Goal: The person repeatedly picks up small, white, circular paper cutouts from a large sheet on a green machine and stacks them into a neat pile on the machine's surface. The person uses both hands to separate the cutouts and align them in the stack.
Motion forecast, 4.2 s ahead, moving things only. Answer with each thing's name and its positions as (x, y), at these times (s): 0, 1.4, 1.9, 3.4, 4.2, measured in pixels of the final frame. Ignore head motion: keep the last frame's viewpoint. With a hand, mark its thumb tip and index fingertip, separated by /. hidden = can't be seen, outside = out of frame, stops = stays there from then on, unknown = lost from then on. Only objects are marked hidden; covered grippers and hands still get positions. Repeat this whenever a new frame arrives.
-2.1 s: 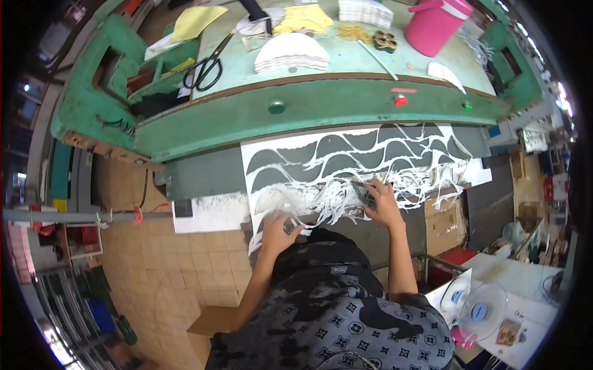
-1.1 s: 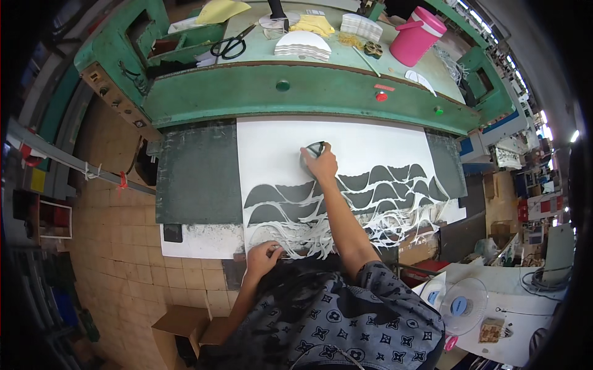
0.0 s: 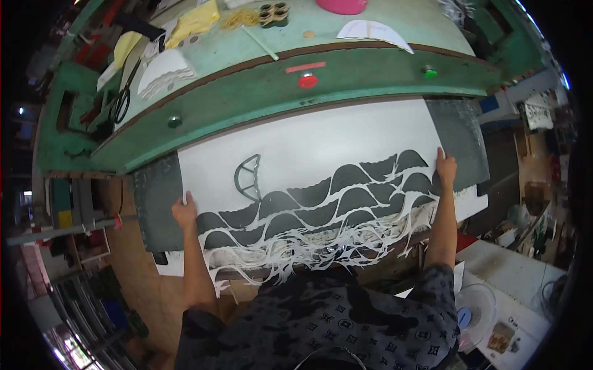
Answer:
green metal crescent cutting die: (247, 179) (247, 179) (247, 179) (200, 211) (203, 214)
large white sheet with cut-out holes: (313, 180) (303, 193) (308, 200) (298, 194) (298, 194)
left hand: (187, 192)/(183, 201) (199, 214)/(181, 216) (186, 254)/(188, 255) (204, 218)/(192, 201) (212, 232)/(202, 223)
right hand: (440, 148)/(445, 157) (418, 195)/(437, 181) (404, 240)/(415, 225) (223, 219)/(221, 199) (227, 214)/(230, 199)

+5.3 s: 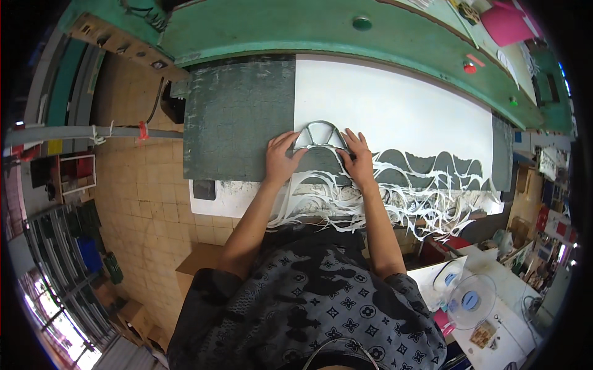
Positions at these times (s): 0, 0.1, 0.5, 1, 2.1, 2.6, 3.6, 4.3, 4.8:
green metal crescent cutting die: (321, 135) (322, 135) (322, 135) (320, 135) (318, 138) (318, 138) (318, 138) (318, 138) (335, 137)
dark green sliding cutting board: (239, 117) (239, 117) (239, 117) (239, 117) (239, 117) (235, 141) (231, 146) (231, 140) (243, 132)
left hand: (306, 150)/(298, 133) (306, 150)/(298, 134) (299, 150)/(294, 139) (297, 150)/(293, 141) (308, 184)/(305, 173) (318, 222)/(316, 210) (315, 217)/(313, 203) (314, 221)/(315, 210) (324, 145)/(332, 125)
right hand: (340, 150)/(343, 134) (339, 151)/(342, 134) (341, 151)/(343, 135) (343, 151)/(345, 136) (350, 159)/(362, 137) (343, 149)/(345, 140) (343, 209)/(341, 198) (350, 215)/(345, 207) (357, 133)/(357, 115)

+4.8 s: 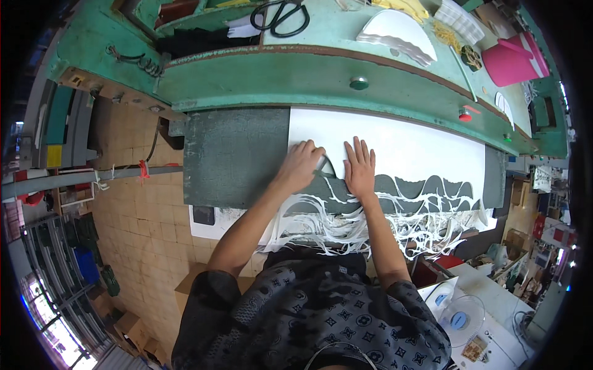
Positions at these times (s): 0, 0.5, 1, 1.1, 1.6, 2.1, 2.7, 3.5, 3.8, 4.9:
green metal crescent cutting die: (323, 164) (343, 162) (353, 161) (353, 160) (351, 165) (354, 165) (362, 176) hidden hidden (358, 165)
dark green sliding cutting board: (236, 157) (236, 157) (236, 157) (236, 157) (236, 157) (236, 157) (229, 165) (226, 169) (227, 167) (241, 156)
left hand: (314, 172)/(322, 152) (339, 148)/(315, 150) (335, 173)/(332, 144) (336, 173)/(329, 144) (336, 176)/(325, 145) (338, 174)/(326, 145) (357, 149)/(339, 150) (314, 230)/(305, 221) (319, 242)/(312, 224) (349, 179)/(356, 157)
right hand: (346, 160)/(347, 142) (378, 155)/(381, 139) (350, 175)/(362, 161) (348, 176)/(360, 163) (346, 179)/(360, 168) (349, 177)/(364, 166) (343, 245)/(344, 231) (354, 240)/(368, 228) (345, 245)/(361, 227) (379, 169)/(380, 154)

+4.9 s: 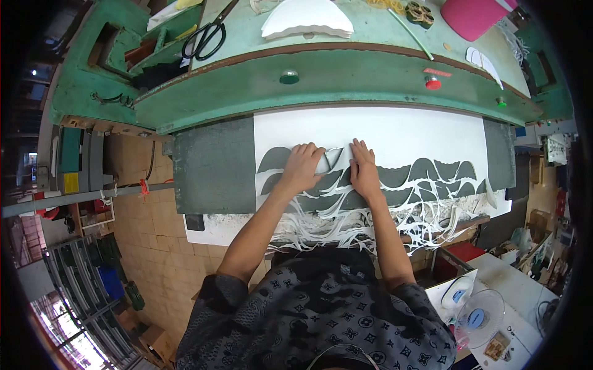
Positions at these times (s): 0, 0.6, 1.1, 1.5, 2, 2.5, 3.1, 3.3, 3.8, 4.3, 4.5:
green metal crescent cutting die: (329, 159) (293, 196) (295, 223) (288, 252) (283, 263) (265, 259) (250, 279) (253, 272) (254, 254) (238, 259) (224, 267)
bunch of white crescent cutouts: hidden hidden hidden hidden hidden (267, 258) (258, 271) (262, 266) (260, 235) (271, 249) (296, 233)
left hand: (321, 175)/(324, 150) (306, 219)/(293, 195) (305, 252)/(300, 228) (288, 253)/(295, 230) (270, 269)/(281, 254) (251, 274)/(248, 246) (261, 282)/(260, 255) (265, 279)/(261, 254) (250, 275)/(251, 245) (246, 285)/(239, 248) (232, 291)/(222, 251)
right hand: (355, 160)/(353, 143) (302, 212)/(297, 184) (299, 239)/(293, 212) (286, 257)/(284, 247) (272, 268)/(274, 258) (253, 265)/(263, 253) (235, 293)/(235, 262) (234, 285)/(240, 257) (255, 248)/(254, 234) (277, 230)/(267, 228) (324, 201)/(309, 200)

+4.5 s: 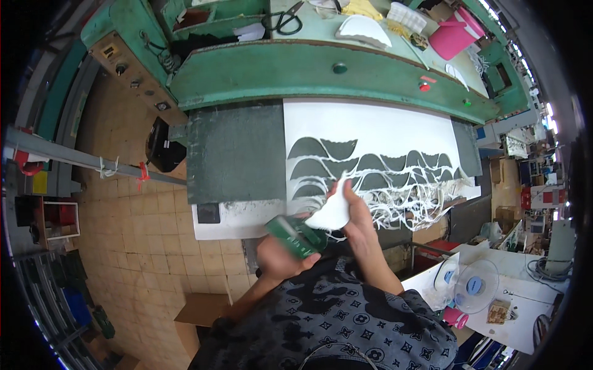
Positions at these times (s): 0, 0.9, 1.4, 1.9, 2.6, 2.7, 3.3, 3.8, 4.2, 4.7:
green metal crescent cutting die: (295, 237) (253, 174) stops
bunch of white crescent cutouts: (332, 211) (347, 26) (357, 28) (356, 22) (352, 23) (352, 23) (362, 25) hidden hidden hidden
left hand: (313, 257)/(293, 219) (303, 104)/(291, 78) (346, 39)/(356, 8) (354, 35)/(359, 4) (348, 34)/(350, 4) (349, 35)/(350, 4) (313, 21)/outside (296, 143)/(291, 132) (345, 246)/(330, 250) (447, 366)/(428, 341)
right hand: (359, 177)/(344, 179) (348, 39)/(348, 8) (367, 48)/(363, 19) (363, 42)/(361, 17) (360, 37)/(361, 10) (359, 38)/(361, 10) (464, 73)/(468, 70) (428, 117)/(434, 111) (361, 230)/(365, 214) (365, 223)/(370, 210)

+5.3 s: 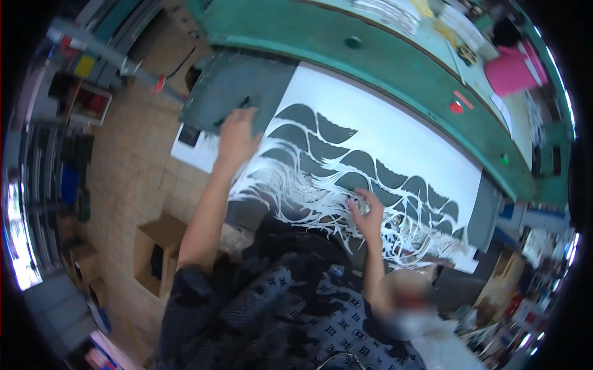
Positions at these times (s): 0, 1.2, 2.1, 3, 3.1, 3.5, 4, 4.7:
green metal crescent cutting die: (236, 114) (367, 145) (367, 146) (369, 145) (369, 145) (369, 144) (370, 140) hidden
dark green sliding cutting board: (243, 90) (243, 90) (243, 90) (243, 90) (243, 90) (243, 90) (243, 90) (218, 110)
left hand: (264, 137)/(258, 113) (343, 154)/(341, 141) (350, 154)/(348, 140) (350, 152)/(348, 140) (350, 154)/(348, 142) (349, 153)/(348, 141) (334, 145)/(328, 130) (319, 138)/(308, 140)
right hand: (350, 202)/(357, 193) (377, 164)/(385, 153) (368, 161)/(385, 152) (379, 168)/(386, 156) (379, 168)/(386, 156) (379, 167)/(386, 156) (363, 193)/(373, 181) (326, 219)/(328, 205)

